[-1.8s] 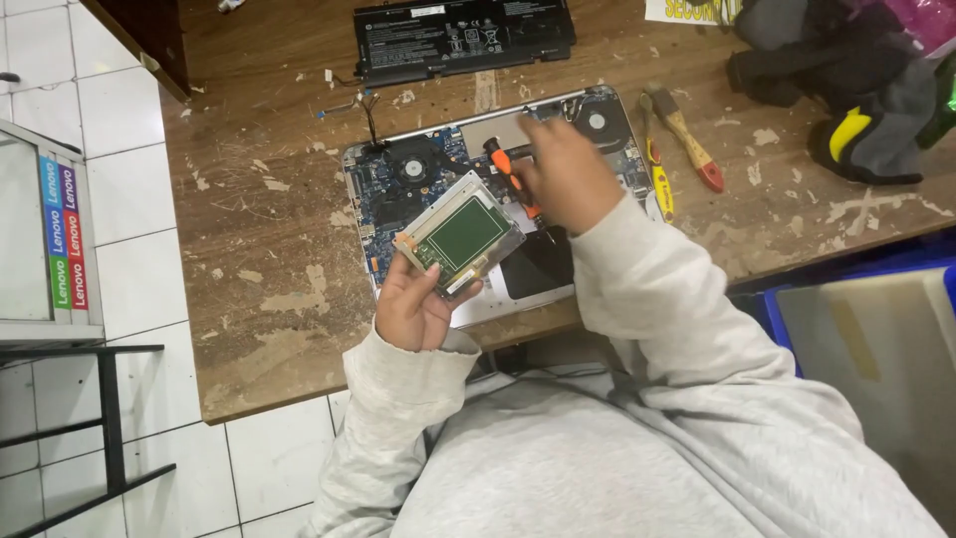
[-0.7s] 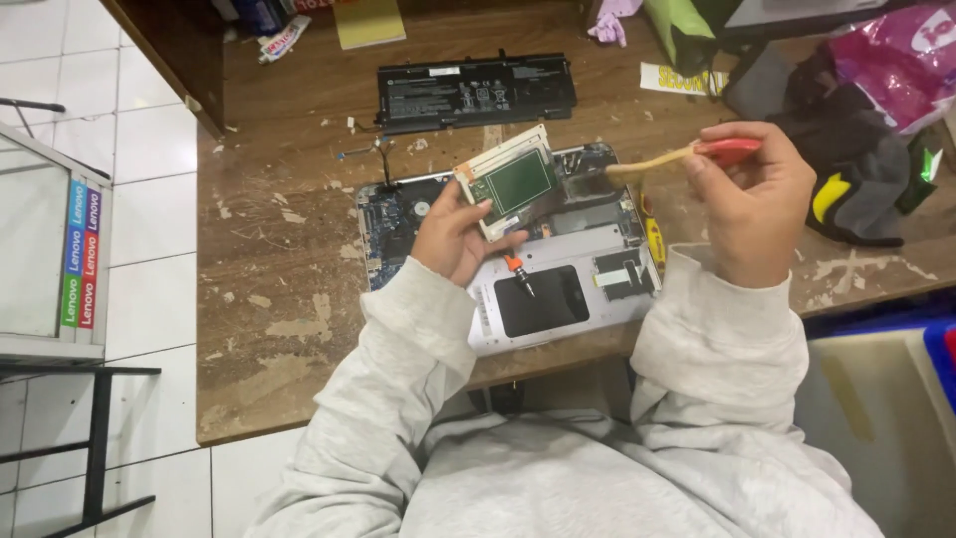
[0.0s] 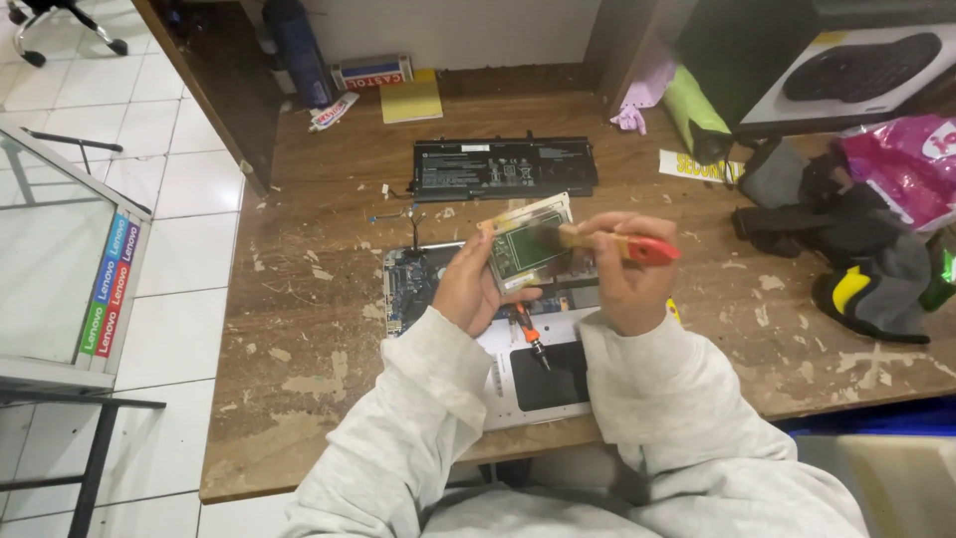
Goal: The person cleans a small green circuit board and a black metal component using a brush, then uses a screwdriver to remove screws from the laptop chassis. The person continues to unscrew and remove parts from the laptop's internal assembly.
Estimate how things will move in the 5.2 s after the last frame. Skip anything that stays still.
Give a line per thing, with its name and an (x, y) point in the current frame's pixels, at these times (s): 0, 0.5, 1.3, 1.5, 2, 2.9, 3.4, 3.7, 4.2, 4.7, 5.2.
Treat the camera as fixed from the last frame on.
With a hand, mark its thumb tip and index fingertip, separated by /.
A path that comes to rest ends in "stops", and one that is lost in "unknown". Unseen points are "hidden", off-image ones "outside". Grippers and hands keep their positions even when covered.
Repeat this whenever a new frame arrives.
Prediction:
touchpad module with green circuit board: (532, 242) (528, 240) (519, 242) (521, 243) (526, 250) (525, 251) (511, 229) (502, 222) (501, 217) (512, 225) (508, 234)
wooden brush with red tip: (615, 244) (553, 274) (557, 285) (555, 268) (558, 270) (557, 294) (600, 261) (590, 263) (584, 279) (564, 285) (591, 274)
left hand: (484, 230)/(506, 221) (480, 229)/(504, 229) (472, 219)/(504, 211) (475, 221)/(504, 214) (479, 224)/(508, 219) (478, 227)/(510, 216) (451, 213)/(486, 202) (442, 215)/(474, 204) (440, 215)/(471, 202) (447, 219)/(474, 208) (452, 219)/(479, 208)
right hand: (594, 234)/(615, 233) (536, 272)/(546, 269) (543, 290)/(534, 280) (549, 285)/(539, 269) (558, 288)/(548, 267) (550, 302)/(534, 292) (597, 251)/(600, 245) (584, 252)/(586, 252) (574, 271)/(576, 269) (560, 283)/(554, 283) (582, 263)/(581, 257)

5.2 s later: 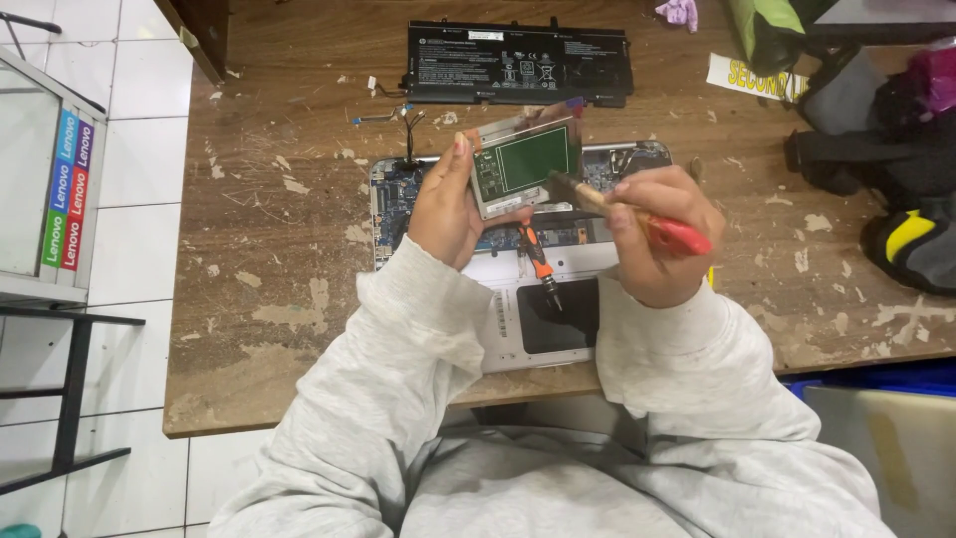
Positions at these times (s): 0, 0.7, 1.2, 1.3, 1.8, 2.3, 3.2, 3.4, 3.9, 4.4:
touchpad module with green circuit board: (526, 160) (519, 157) (516, 162) (508, 159) (498, 154) (497, 157) (537, 159) stops
wooden brush with red tip: (627, 215) (700, 172) (651, 191) (636, 208) (625, 207) (614, 218) (583, 217) (607, 213) (609, 216) (605, 223)
left hand: (459, 138)/(492, 126) (462, 141)/(460, 126) (487, 157)/(493, 143) (480, 150)/(488, 139) (473, 144)/(475, 132) (476, 145)/(474, 127) (517, 183)/(521, 172) (528, 181)/(532, 173) (531, 185)/(539, 178) (526, 190)/(533, 188)
right hand: (619, 202)/(618, 195) (727, 146)/(732, 129) (640, 198)/(646, 180) (616, 208)/(621, 194) (599, 212)/(609, 190) (596, 223)/(598, 211) (577, 225)/(586, 225) (605, 217)/(606, 216) (609, 220)/(613, 222) (606, 231)/(609, 233)

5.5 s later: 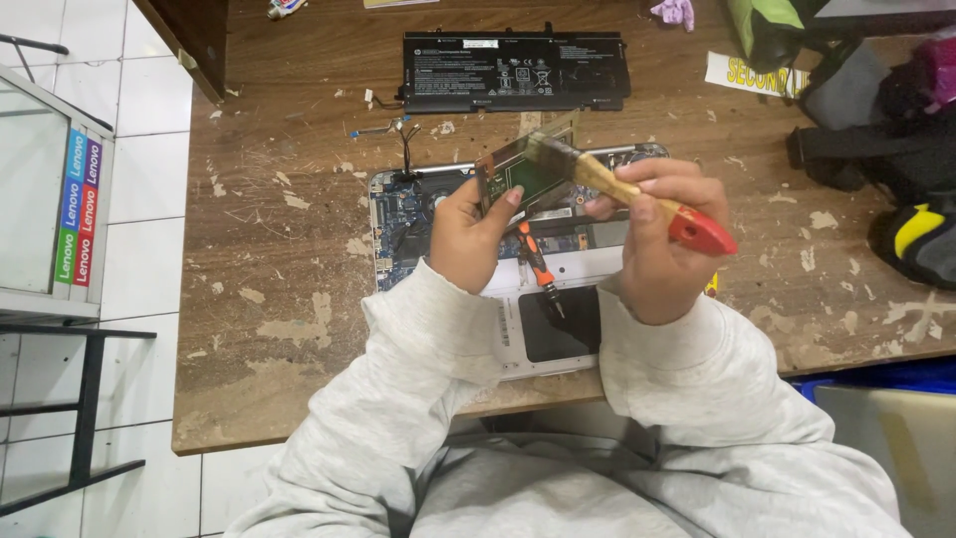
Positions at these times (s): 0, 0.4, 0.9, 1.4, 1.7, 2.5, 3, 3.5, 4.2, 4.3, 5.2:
wooden brush with red tip: (627, 193) (637, 192) (573, 244) (626, 208) (646, 193) (645, 204) (563, 250) (556, 236) (560, 260) (586, 248) (616, 210)
left hand: (523, 190)/(529, 193) (522, 188)/(521, 198) (521, 199)/(524, 197) (525, 194)/(526, 190) (502, 199)/(505, 193) (497, 184)/(502, 171) (463, 165)/(506, 165) (471, 165)/(509, 158) (456, 155)/(506, 159) (455, 154)/(501, 153) (481, 173)/(523, 174)
right hand: (645, 202)/(649, 197) (642, 196)/(644, 193) (568, 258)/(573, 255) (633, 211)/(635, 209) (654, 193)/(653, 193) (650, 206)/(653, 201) (558, 264)/(557, 260) (555, 263)/(547, 259) (555, 273)/(549, 266) (583, 259)/(576, 256) (626, 216)/(626, 210)

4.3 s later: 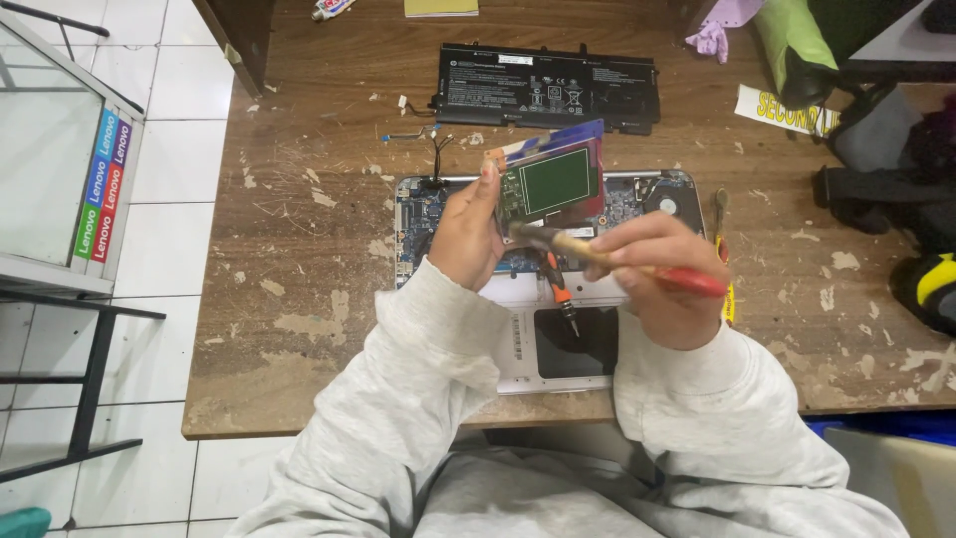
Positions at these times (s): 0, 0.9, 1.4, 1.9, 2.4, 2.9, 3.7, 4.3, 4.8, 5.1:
touchpad module with green circuit board: (550, 179) (564, 196) (570, 202) (566, 195) (544, 171) (535, 166) (556, 223) (541, 191) (530, 162) (553, 178)
wooden brush with red tip: (615, 260) (649, 225) (620, 238) (616, 227) (693, 207) (608, 256) (652, 233) (619, 180) (603, 232) (592, 232)
left hand: (490, 158)/(534, 162) (514, 179)/(554, 183) (515, 179)/(558, 186) (512, 174)/(554, 177) (472, 159)/(514, 158) (465, 158)/(505, 149) (493, 173)/(524, 194) (460, 150)/(521, 137) (492, 176)/(512, 153) (508, 182)/(535, 166)
right hand: (612, 271)/(605, 268) (658, 232)/(658, 227) (620, 250)/(619, 244) (624, 242)/(622, 233) (702, 210)/(698, 208) (597, 262)/(593, 261) (616, 220)/(606, 208) (594, 225)/(578, 222) (612, 253)/(597, 239) (601, 264)/(586, 252)

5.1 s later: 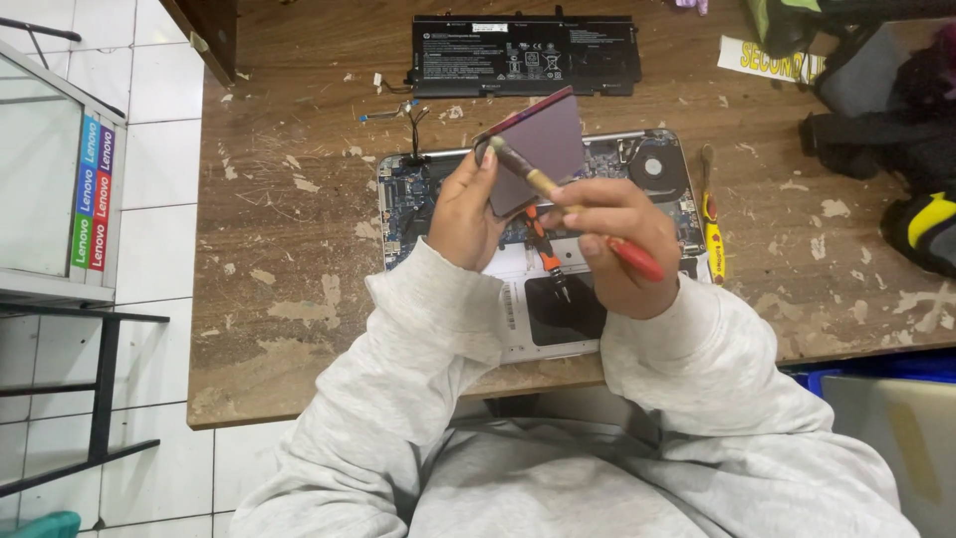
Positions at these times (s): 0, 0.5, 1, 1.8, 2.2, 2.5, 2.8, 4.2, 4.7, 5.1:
touchpad module with green circuit board: (532, 152) (523, 148) (498, 135) (492, 130) (493, 133) (539, 175) (589, 116) (627, 88) stops
wooden brush with red tip: (569, 205) (606, 189) (575, 221) (613, 196) (687, 149) (626, 185) (674, 131) (630, 156) (592, 202) (570, 94)
left hand: (486, 160)/(513, 141) (458, 148)/(501, 133) (428, 150)/(464, 132) (412, 130)/(456, 110) (443, 135)/(464, 118) (500, 168)/(507, 143) (529, 179)/(513, 138) (523, 194)/(537, 169) (568, 195)/(580, 195) (534, 172)/(538, 162)
right hand: (580, 237)/(564, 226) (619, 213)/(600, 205) (577, 223)/(562, 226) (617, 198)/(605, 198) (700, 146)/(687, 135) (591, 171)/(591, 161) (636, 115)/(639, 114) (633, 195)/(601, 162) (589, 260)/(555, 241) (542, 153)/(552, 139)

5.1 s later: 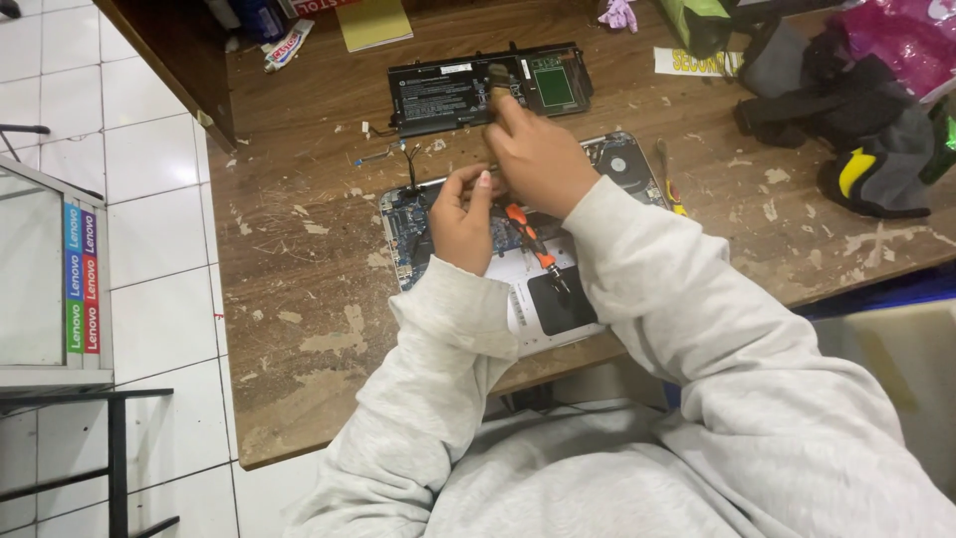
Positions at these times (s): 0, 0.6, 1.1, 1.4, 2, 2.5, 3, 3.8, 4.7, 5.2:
wooden brush with red tip: (503, 102) (503, 118) (484, 142) stops
orange and black screwdriver: (532, 239) (532, 239) (532, 239) (524, 221) (652, 187) (781, 226) (795, 244) (759, 221) (722, 217) (722, 207)
left hand: (488, 175)/(491, 167) (463, 173)/(462, 159) (460, 173)/(460, 160) (474, 177)/(475, 164) (513, 196)/(518, 189) (562, 240)/(567, 237) (621, 308)/(631, 290) (611, 316)/(622, 298) stops
right hand: (493, 159)/(499, 145) (467, 157)/(468, 141) (524, 172)/(532, 158) (533, 250)/(535, 223) (642, 204)/(652, 161) (747, 245)/(801, 211) (742, 252)/(803, 229) (672, 245)/(747, 213) (653, 244)/(700, 205) (645, 249)/(664, 210)

